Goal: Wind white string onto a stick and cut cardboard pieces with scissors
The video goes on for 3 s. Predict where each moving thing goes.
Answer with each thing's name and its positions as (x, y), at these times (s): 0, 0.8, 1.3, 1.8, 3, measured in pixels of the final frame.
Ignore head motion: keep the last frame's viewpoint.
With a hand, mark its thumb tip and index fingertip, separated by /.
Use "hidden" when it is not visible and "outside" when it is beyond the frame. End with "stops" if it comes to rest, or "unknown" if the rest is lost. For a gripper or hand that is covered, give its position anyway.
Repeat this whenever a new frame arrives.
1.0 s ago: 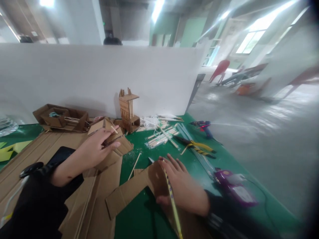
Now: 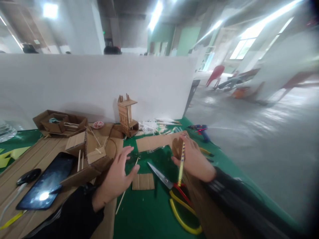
yellow patterned pencil: (181, 163) (189, 130) hidden hidden (168, 167)
large L-shaped cardboard sheet: (192, 178) (186, 176) (183, 176) (183, 172) (192, 172)
scissors with red and yellow handles: (172, 189) (172, 189) (172, 189) (170, 188) (169, 199)
left hand: (135, 164)/(132, 148) (139, 157)/(136, 150) (136, 162)/(133, 153) (137, 162)/(134, 153) (136, 159)/(132, 151)
right hand: (174, 155)/(179, 135) (190, 135)/(192, 137) (187, 150)/(191, 154) (180, 198)/(175, 194) (191, 215)/(176, 199)

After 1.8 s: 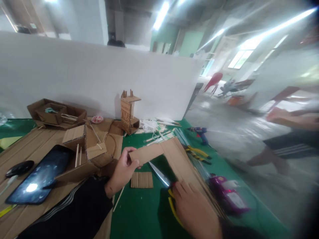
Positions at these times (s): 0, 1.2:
large L-shaped cardboard sheet: (187, 173) (195, 173)
scissors with red and yellow handles: (169, 188) (168, 199)
right hand: (179, 198)/(174, 194) (189, 215)/(175, 199)

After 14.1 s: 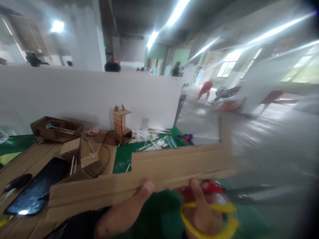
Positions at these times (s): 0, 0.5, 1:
large L-shaped cardboard sheet: (159, 171) (111, 175) (105, 161)
scissors with red and yellow handles: (222, 198) (207, 176) (166, 197)
left hand: (147, 185)/(143, 175) (102, 144)/(102, 145) (96, 137)/(100, 137)
right hand: (185, 187)/(175, 182) (208, 174)/(190, 178) (156, 205)/(160, 195)

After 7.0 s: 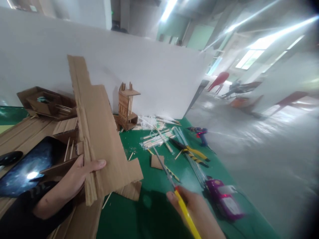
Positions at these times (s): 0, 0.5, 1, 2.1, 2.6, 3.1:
large L-shaped cardboard sheet: (100, 138) (120, 164) (152, 177) stops
scissors with red and yellow handles: (174, 189) (190, 169) (190, 162) (174, 157) (168, 163) (167, 162)
small cardboard square: hidden hidden hidden (152, 158) (149, 159) (146, 161)
left hand: (107, 158)/(107, 152) (121, 175)/(123, 173) (129, 182)/(129, 162) (151, 161)/(151, 154) (152, 160)/(151, 157) (149, 161)/(148, 158)
right hand: (167, 191)/(172, 202) (186, 170)/(188, 173) (180, 164)/(181, 167) (162, 156)/(161, 163) (156, 166)/(156, 169) (157, 167)/(155, 171)

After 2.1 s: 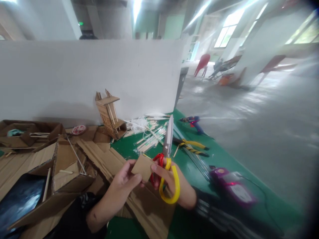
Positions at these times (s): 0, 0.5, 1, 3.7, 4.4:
scissors with red and yellow handles: (166, 159) (160, 169) (159, 169) (148, 189) (150, 188)
small cardboard square: (143, 167) (140, 169) (138, 172) (118, 168) (121, 170)
left hand: (142, 172)/(142, 163) (142, 170)/(143, 165) (140, 171)/(141, 167) (130, 168)/(116, 156) (133, 167)/(120, 158)
right hand: (152, 164)/(154, 170) (146, 177)/(150, 179) (147, 178)/(149, 182) (141, 204)/(138, 191) (144, 206)/(139, 186)

